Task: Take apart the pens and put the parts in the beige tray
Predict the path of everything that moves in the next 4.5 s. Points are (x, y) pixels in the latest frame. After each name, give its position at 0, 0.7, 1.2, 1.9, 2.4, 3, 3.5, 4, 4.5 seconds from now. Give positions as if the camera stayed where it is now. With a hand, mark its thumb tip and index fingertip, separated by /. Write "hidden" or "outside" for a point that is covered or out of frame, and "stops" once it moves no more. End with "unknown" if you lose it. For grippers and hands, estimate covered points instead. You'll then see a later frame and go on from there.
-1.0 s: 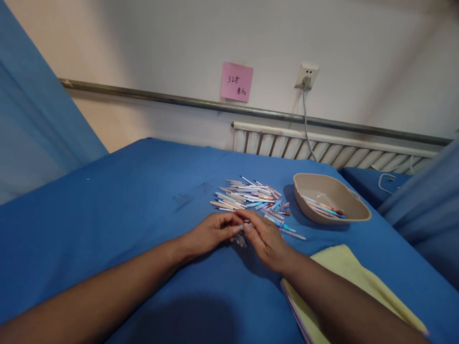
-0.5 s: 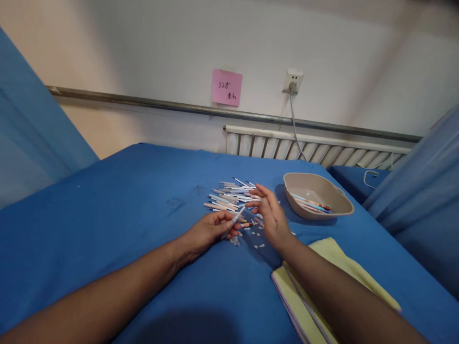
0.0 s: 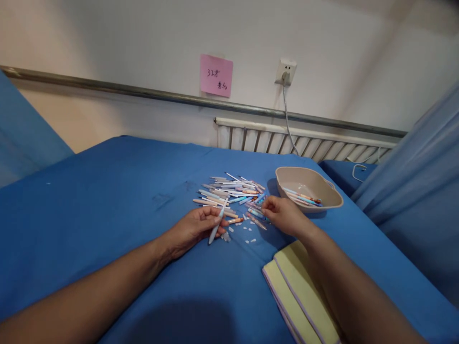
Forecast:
white and pale blue pen: (217, 223) (215, 223) (216, 224) (224, 219) (226, 225) (221, 230) (229, 224) (229, 223) (225, 228)
light blue pen barrel: hidden hidden hidden (245, 207) (236, 221) (236, 227) (240, 222) (239, 223) (243, 221)
left hand: (225, 218)/(226, 218) (222, 220)/(223, 220) (223, 219)/(224, 221) (224, 221)/(226, 222) (227, 229)/(229, 230) (229, 233)/(231, 227) (222, 218)/(221, 215) (225, 222)/(223, 229) (227, 238)/(226, 237)
right hand: (264, 211)/(264, 214) (263, 213)/(264, 216) (262, 216)/(262, 216) (253, 209)/(248, 209) (245, 220)/(240, 219) (237, 232)/(229, 228) (240, 227)/(234, 223) (240, 228)/(234, 225) (239, 228)/(239, 217)

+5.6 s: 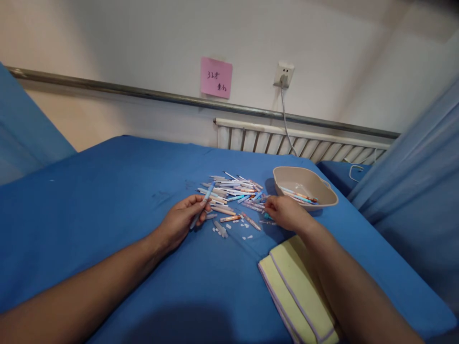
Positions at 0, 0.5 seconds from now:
right hand: (269, 208)/(269, 211) (281, 217)/(283, 222)

